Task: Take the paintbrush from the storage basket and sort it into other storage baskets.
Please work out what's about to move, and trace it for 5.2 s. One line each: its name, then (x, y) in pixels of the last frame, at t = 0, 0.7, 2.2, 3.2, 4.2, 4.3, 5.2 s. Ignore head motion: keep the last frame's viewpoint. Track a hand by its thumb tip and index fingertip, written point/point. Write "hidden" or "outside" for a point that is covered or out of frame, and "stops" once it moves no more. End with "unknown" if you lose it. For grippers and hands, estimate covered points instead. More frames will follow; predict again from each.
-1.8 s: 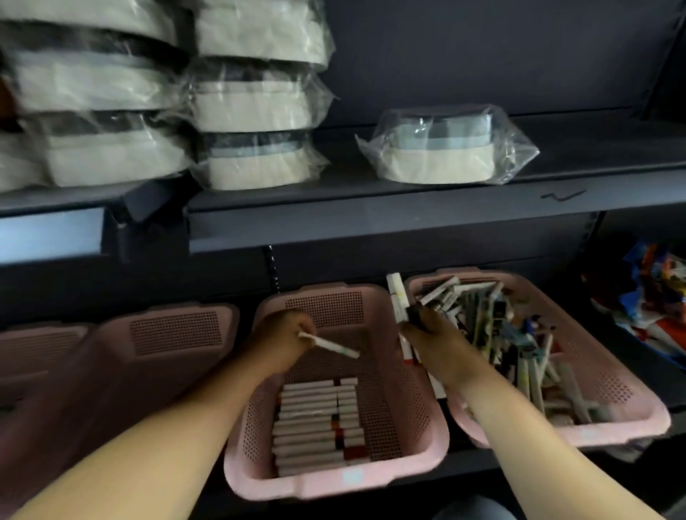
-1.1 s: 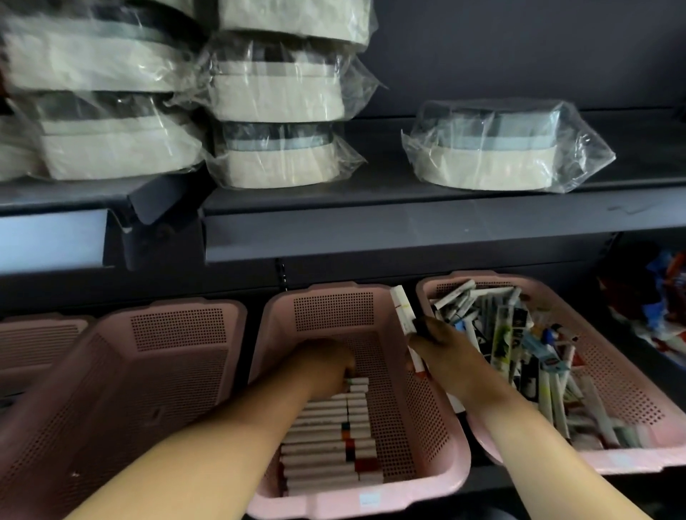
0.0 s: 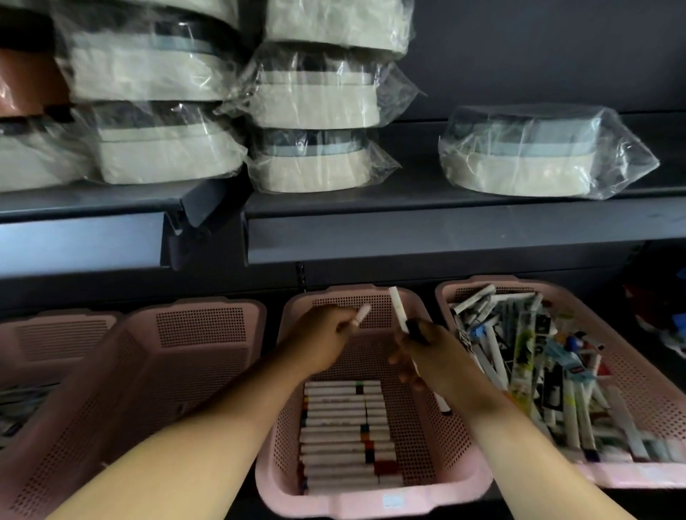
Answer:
white marker with orange end: (358, 317) (355, 376) hidden hidden hidden hidden hidden
white marker with black ends: (433, 384) (435, 390) (388, 354) (382, 319) hidden hidden hidden
left hand: (358, 323)/(363, 329) (360, 352)/(374, 352) (387, 336)/(394, 340) (382, 325)/(387, 326) (476, 344)/(484, 338) (516, 360)/(525, 352) (600, 416)/(585, 410)
right hand: (397, 330)/(391, 333) (396, 338)/(391, 343) (403, 313)/(400, 329) (412, 325)/(406, 328) (511, 329)/(502, 335) (546, 334)/(536, 337) (588, 373)/(596, 372)

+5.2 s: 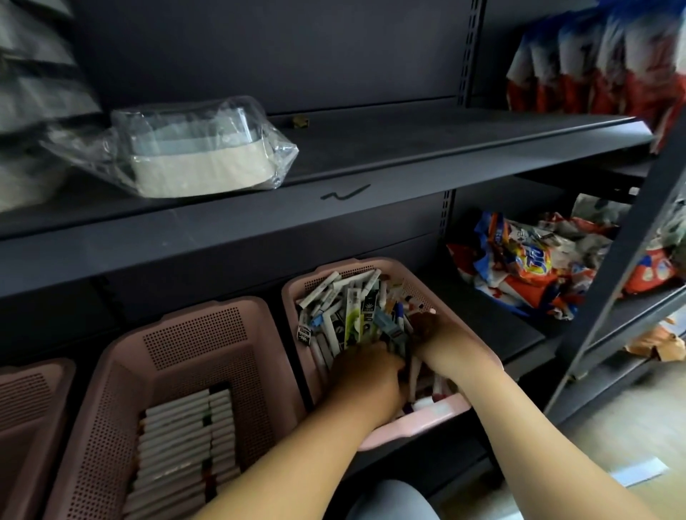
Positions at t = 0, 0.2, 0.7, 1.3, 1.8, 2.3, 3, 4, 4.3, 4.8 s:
white marker with yellow band: hidden hidden (397, 351) (279, 313) (194, 363) (203, 386) hidden (191, 389) stops
long white marker: (415, 375) (429, 376) (437, 378) (349, 361) (266, 415) (265, 418) (234, 374) (212, 349) (209, 379) (201, 381)
white marker with orange tip: hidden (418, 331) (437, 316) (358, 293) (272, 339) (270, 345) (256, 332) (253, 357) (257, 356) (242, 352)
left hand: (412, 370)/(406, 367) (413, 370)/(409, 365) (399, 342)/(398, 306) (267, 307)/(270, 305) (205, 364)/(213, 362) (205, 377)/(222, 377) (236, 384)/(242, 388) (213, 355)/(219, 361) (207, 376)/(222, 375) (219, 347)/(226, 356)
right hand: (405, 334)/(410, 331) (420, 319)/(413, 326) (435, 309)/(426, 311) (358, 280)/(352, 286) (279, 333)/(264, 336) (275, 341)/(262, 344) (262, 319)/(248, 322) (248, 350)/(233, 358) (253, 349)/(240, 356) (250, 343)/(233, 347)

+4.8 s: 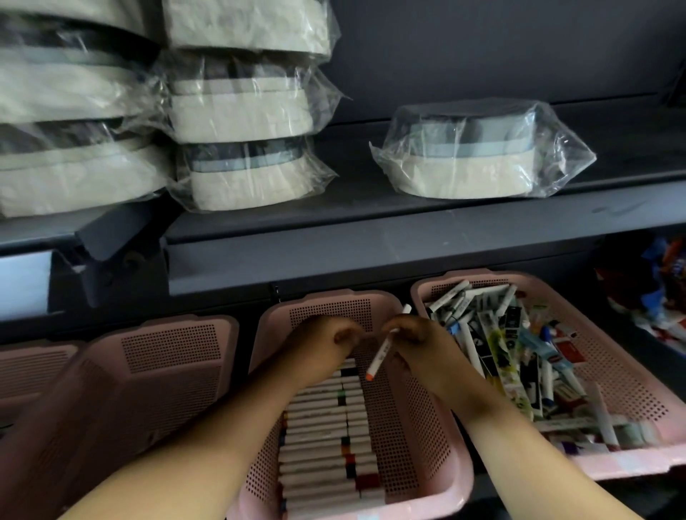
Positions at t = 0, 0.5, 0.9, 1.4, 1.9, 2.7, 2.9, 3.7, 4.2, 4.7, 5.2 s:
white marker with orange tip: (387, 344) (360, 333) (331, 356) (340, 356) hidden hidden hidden hidden hidden hidden hidden
slim yellow-green patterned packet: hidden hidden hidden hidden hidden hidden hidden (521, 335) (502, 315) (464, 333) (240, 344)
slim cream packet with red logo: hidden hidden hidden hidden hidden hidden hidden (529, 347) (510, 356) (525, 353) (331, 355)
slim blue packet: hidden hidden hidden hidden hidden hidden hidden (577, 320) (546, 301) (510, 275) (301, 284)
slim packet with lime-green top: hidden hidden hidden hidden hidden hidden hidden (579, 303) (560, 297) (532, 269) (316, 268)
left hand: (360, 334)/(366, 344) (351, 339)/(353, 339) (320, 358)/(319, 360) (329, 343)/(338, 349) (552, 385)/(559, 388) (508, 387)/(518, 354) (509, 385)/(534, 361) (512, 350)/(511, 317) (505, 329)/(510, 332) (465, 321)/(475, 338) (245, 320)/(246, 296)
right hand: (394, 337)/(380, 338) (382, 338)/(371, 319) (394, 347)/(380, 337) (406, 341)/(396, 334) (577, 354)/(576, 363) (540, 364)/(540, 347) (547, 366)/(534, 346) (592, 339)/(586, 322) (549, 332)/(549, 326) (516, 314)/(525, 314) (322, 323)/(320, 329)

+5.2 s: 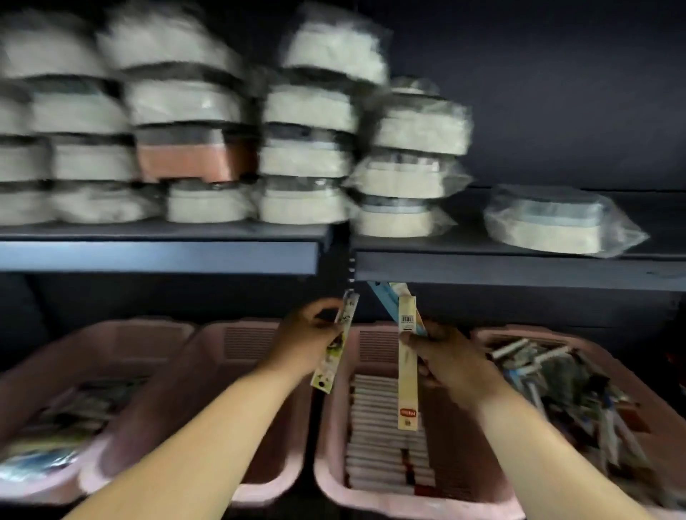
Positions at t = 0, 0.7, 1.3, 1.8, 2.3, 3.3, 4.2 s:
slim yellow-green patterned packet: (336, 341) (92, 377) hidden hidden hidden hidden hidden
slim cream packet with red logo: (407, 362) (222, 386) (201, 376) (162, 371) (131, 351) hidden hidden
slim blue packet: (390, 302) (200, 335) (190, 326) (166, 318) (195, 339) (108, 318) hidden
slim packet with lime-green top: (404, 292) (208, 319) (196, 310) (181, 309) (203, 323) (199, 343) (173, 346)
left hand: (341, 323)/(347, 304) (79, 371)/(85, 365) (141, 351)/(143, 356) (169, 364)/(165, 350) (116, 345)/(120, 351) (106, 307)/(115, 309) (174, 339)/(183, 344)
right hand: (403, 335)/(400, 341) (213, 362)/(208, 364) (196, 352)/(190, 354) (163, 345)/(160, 344) (197, 345)/(191, 349) (193, 350)/(189, 363) (171, 351)/(163, 359)

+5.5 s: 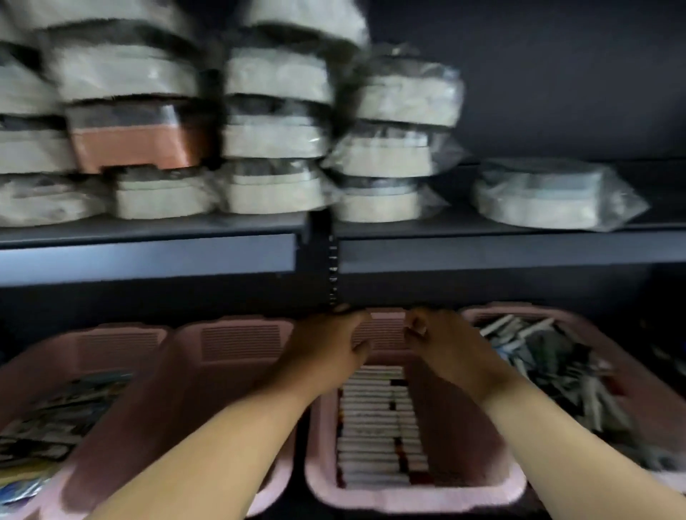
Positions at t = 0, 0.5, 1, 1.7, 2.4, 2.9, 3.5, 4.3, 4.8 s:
slim black-and-white packet: hidden hidden hidden (582, 418) (575, 402) (553, 348) (349, 323) hidden hidden
slim black-and-white packet: hidden hidden hidden (598, 361) (598, 361) (596, 327) (404, 316) (185, 352) (130, 371)
slim black-and-white packet: hidden hidden hidden (588, 392) (623, 399) (613, 355) (435, 354) (227, 373) (173, 380)
left hand: (375, 337)/(373, 305) (572, 405)/(564, 385) (560, 410)/(569, 391) (574, 421)/(598, 404) (564, 393)/(581, 394) (543, 348)/(556, 345) (353, 315)/(349, 332) (22, 433)/(34, 430) (130, 364)/(137, 366)
right hand: (407, 333)/(410, 332) (619, 366)/(614, 377) (575, 380)/(584, 374) (579, 382)/(580, 379) (605, 376)/(604, 365) (586, 346)/(585, 344) (411, 334)/(407, 340) (192, 354)/(189, 365) (128, 363)/(127, 380)

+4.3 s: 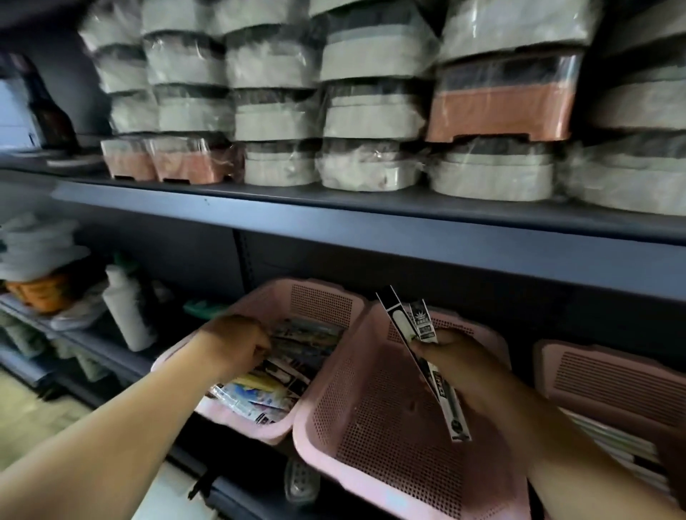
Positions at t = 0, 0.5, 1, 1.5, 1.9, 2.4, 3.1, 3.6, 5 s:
slim black-and-white packet: (411, 338) (361, 339) (295, 323) hidden hidden hidden hidden hidden hidden
slim black-and-white packet: (441, 371) (391, 360) (404, 356) (368, 334) (309, 296) hidden hidden hidden hidden
left hand: (265, 355)/(269, 355) (352, 329)/(358, 333) (288, 324)/(294, 315) (367, 342)/(367, 348) (292, 300)/(293, 300) (338, 342)/(348, 327) outside outside outside
right hand: (407, 339)/(402, 349) (355, 329)/(352, 345) (378, 329)/(374, 349) (370, 296)/(354, 318) (385, 312)/(377, 330) (411, 316)/(406, 327) outside outside outside

